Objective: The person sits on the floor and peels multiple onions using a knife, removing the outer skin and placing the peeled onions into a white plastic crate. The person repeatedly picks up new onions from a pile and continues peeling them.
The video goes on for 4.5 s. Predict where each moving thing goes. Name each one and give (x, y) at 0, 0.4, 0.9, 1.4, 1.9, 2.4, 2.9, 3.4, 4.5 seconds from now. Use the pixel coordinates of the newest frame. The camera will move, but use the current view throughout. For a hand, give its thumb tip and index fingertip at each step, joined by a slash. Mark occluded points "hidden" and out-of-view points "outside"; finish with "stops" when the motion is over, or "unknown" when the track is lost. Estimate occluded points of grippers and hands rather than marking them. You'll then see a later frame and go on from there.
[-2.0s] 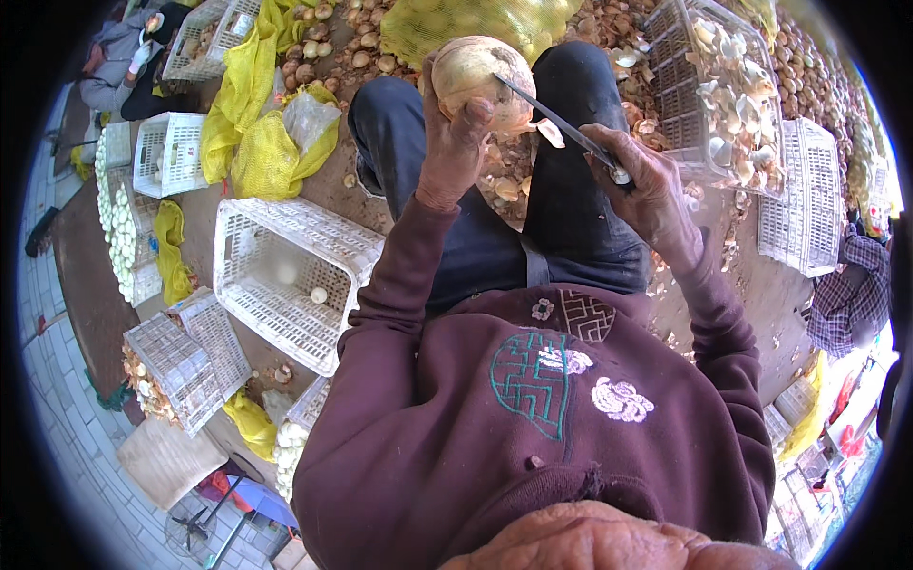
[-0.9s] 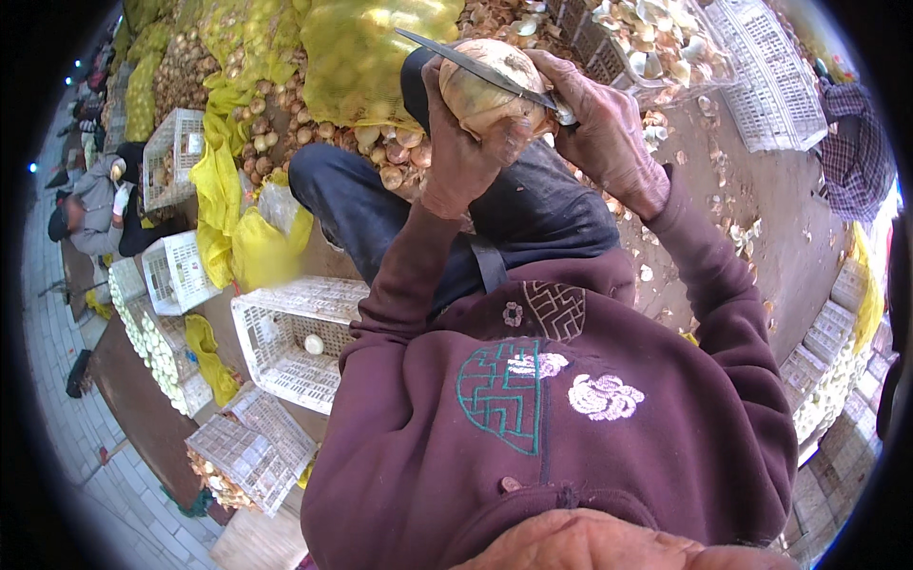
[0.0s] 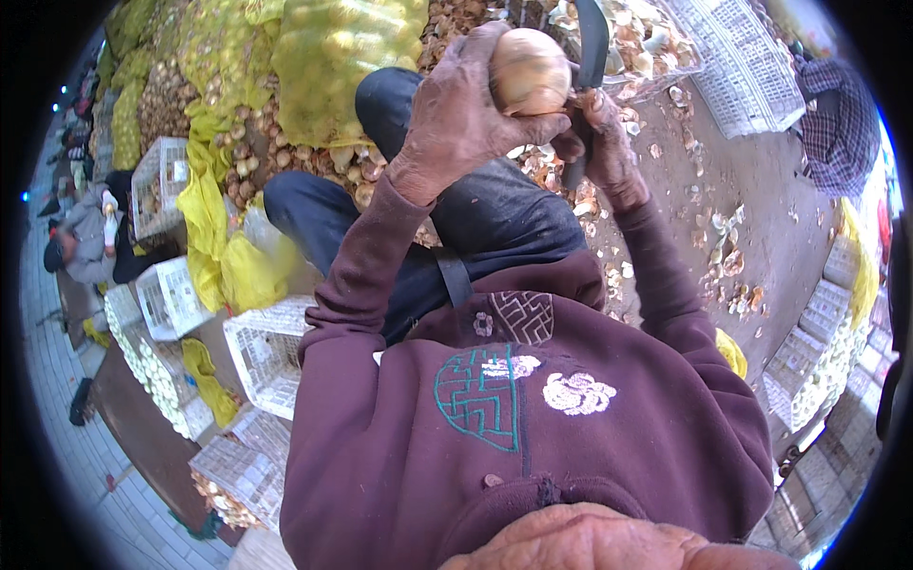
curved knife: (589, 71) (514, 76) (506, 137) (528, 139) (532, 130) (508, 126) (558, 70) (613, 26) (497, 82)
onion with dark blemish: (528, 74) (449, 100) (413, 140) (393, 137) (423, 163) (420, 147) (448, 122) (484, 105) (410, 154)
left hand: (559, 124)/(509, 31) (476, 144)/(431, 74) (392, 185)/(383, 123) (431, 142)/(399, 122) (365, 152)/(439, 128) (367, 130)/(432, 113) (417, 105)/(460, 102) (460, 107)/(483, 94) (446, 172)/(389, 136)
right hand: (572, 99)/(555, 87) (519, 117)/(490, 142) (542, 159)/(526, 134) (542, 150)/(537, 135) (548, 118)/(524, 95) (494, 184)/(495, 175) (480, 116)/(491, 88) (558, 45)/(558, 43) (476, 123)/(474, 92)

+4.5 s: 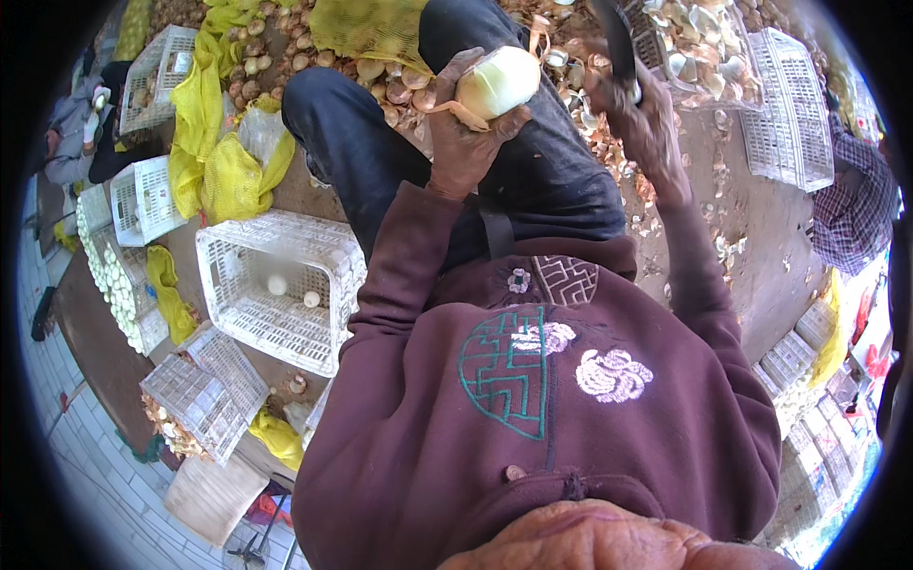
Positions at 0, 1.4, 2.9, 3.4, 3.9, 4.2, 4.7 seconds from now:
curved knife: (621, 50) (567, 108) (579, 27) (652, 34) (558, 69) (623, 69) (653, 60)
onion with dark blemish: (498, 83) (465, 70) (500, 68) (532, 69) (533, 76) (541, 94) (552, 102)
left hand: (536, 116)/(478, 55) (484, 90)/(447, 62) (518, 87)/(492, 47) (528, 59)/(526, 39) (550, 82)/(528, 49) (550, 89)/(540, 58) (557, 116)/(546, 61)
right hand: (588, 79)/(586, 47) (569, 129)/(561, 92) (537, 36)/(530, 49) (622, 55)/(622, 42) (569, 95)/(569, 58) (592, 96)/(583, 92) (584, 62)/(586, 46)

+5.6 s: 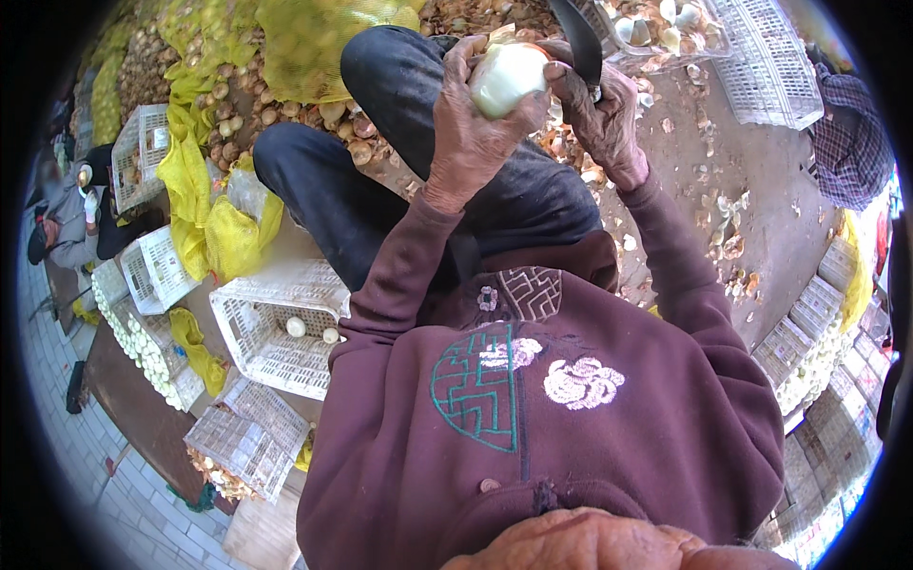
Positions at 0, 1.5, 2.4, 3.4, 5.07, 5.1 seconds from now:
curved knife: (585, 50) (635, 53) (651, 19) (597, 45) (547, 45) (572, 36)
onion with dark blemish: (509, 80) (505, 128) (510, 77) (514, 96) (487, 96) (488, 96)
left hand: (545, 102)/(490, 39) (504, 127)/(513, 83) (549, 89)/(490, 37) (547, 116)/(497, 46) (463, 92)/(494, 69) (456, 93)/(494, 69)
right hand: (545, 77)/(546, 56) (623, 80)/(592, 56) (610, 45)/(607, 41) (573, 73)/(567, 63) (539, 61)/(539, 39) (547, 48)/(550, 32)

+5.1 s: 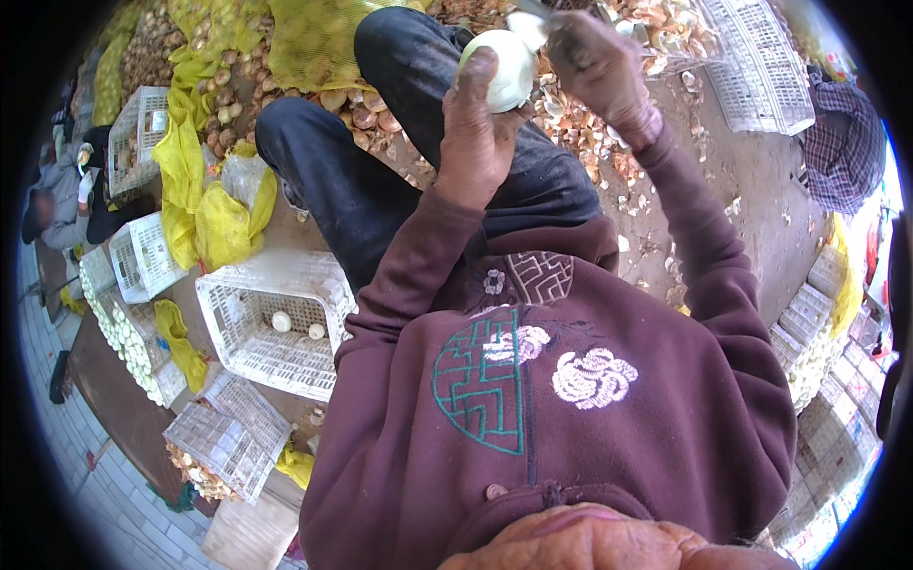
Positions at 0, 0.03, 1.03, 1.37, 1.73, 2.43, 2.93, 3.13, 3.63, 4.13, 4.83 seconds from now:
curved knife: (556, 28) (579, 22) (721, 103) outside (320, 3) outside outside (480, 33) (530, 36) (544, 45) (524, 52)
onion with dark blemish: (498, 70) (499, 69) (255, 326) hidden hidden hidden hidden hidden hidden hidden hidden
large golden onion: hidden hidden hidden hidden hidden (348, 123) (321, 80) (374, 67) (427, 49) (409, 54) (436, 95)
left hand: (477, 61)/(504, 48) (470, 61)/(505, 48) (237, 335)/(245, 322) (177, 240)/(183, 231) (304, 115)/(301, 114) (342, 118)/(340, 129) (314, 93)/(302, 73) (389, 80)/(360, 53) (423, 65)/(396, 39) (452, 69)/(379, 29) (378, 97)/(450, 56)
right hand: (548, 43)/(549, 22) (556, 32)/(559, 18) (705, 57)/(705, 64) outside (326, 22)/(333, 32) (381, 15)/(397, 31) (444, 41)/(435, 12) (484, 48)/(460, 19) (575, 59)/(553, 35) (587, 75)/(568, 62) (569, 54)/(548, 41)

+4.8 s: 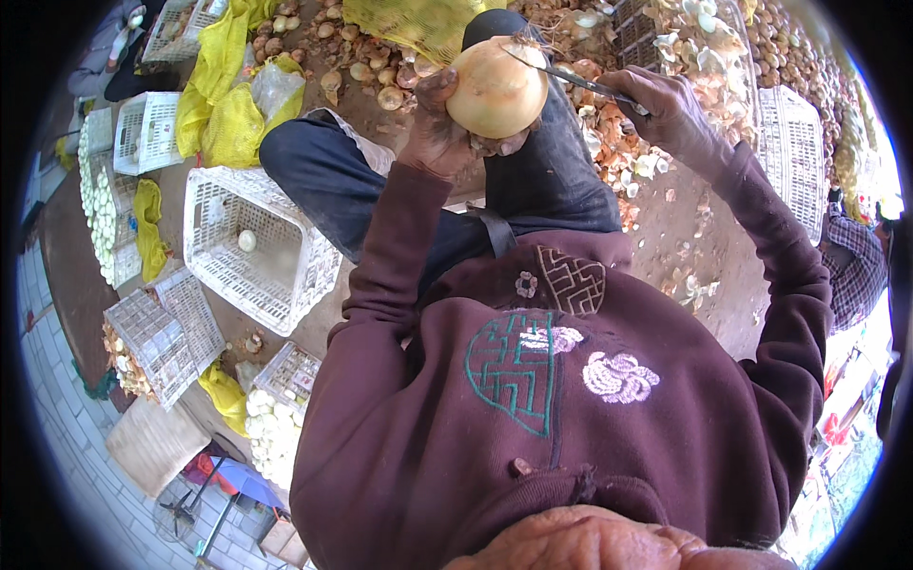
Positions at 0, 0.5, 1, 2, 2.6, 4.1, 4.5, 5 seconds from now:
curved knife: (582, 83) (581, 72) (598, 34) (757, 61) (622, 71) (670, 83) (636, 42) (560, 69)
large golden onion: (496, 87) (507, 67) (518, 84) (585, 81) (554, 76) (655, 88) (531, 58) (471, 70)
left hand: (449, 68)/(521, 60) (505, 84)/(495, 56) (498, 62)/(521, 72) (587, 90)/(586, 40) (588, 116)/(551, 48) (668, 135)/(645, 43) (570, 108)/(516, 22) (517, 101)/(445, 38)
right hand: (618, 100)/(606, 82) (571, 124)/(561, 99) (565, 83)/(560, 61) (729, 56)/(722, 79) (592, 102)/(579, 80) (649, 109)/(636, 97) (603, 80)/(597, 67) (577, 122)/(564, 108)

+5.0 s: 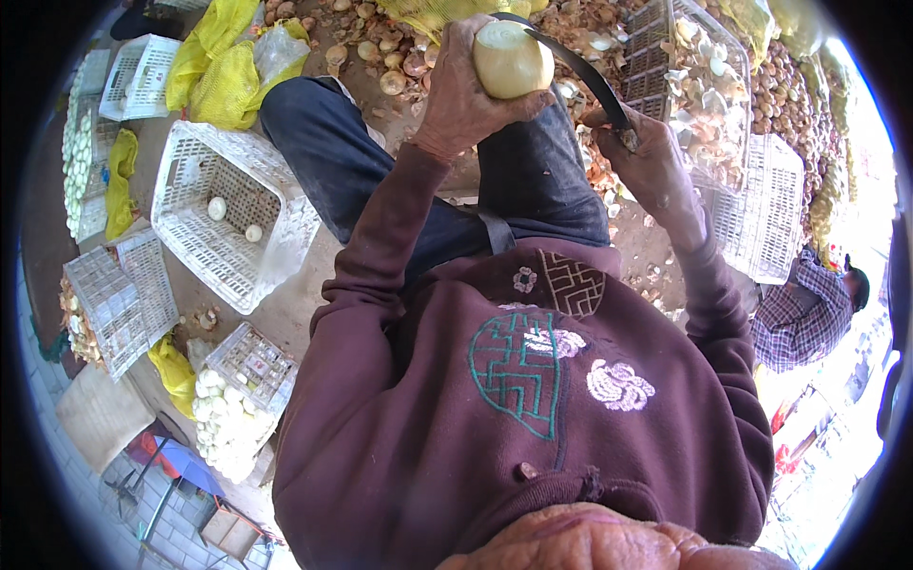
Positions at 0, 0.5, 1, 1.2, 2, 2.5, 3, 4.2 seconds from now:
curved knife: (592, 78) (590, 129) (577, 94) (579, 93) (645, 84) (712, 116) (740, 146) (667, 104)
large golden onion: (512, 60) (494, 46) (509, 68) (511, 70) (568, 88) (594, 99) (649, 116) (598, 92)
left hand: (549, 99)/(495, 23) (491, 40)/(480, 24) (509, 68)/(499, 45) (514, 69)/(502, 47) (603, 105)/(568, 61) (596, 99)/(593, 78) (661, 110)/(646, 80) (627, 97)/(574, 72)
right hand: (598, 131)/(587, 116) (583, 158)/(583, 142) (586, 131)/(578, 105) (587, 122)/(579, 95) (604, 88)/(597, 79) (651, 100)/(654, 91) (717, 136)/(716, 127) (634, 112)/(637, 97)

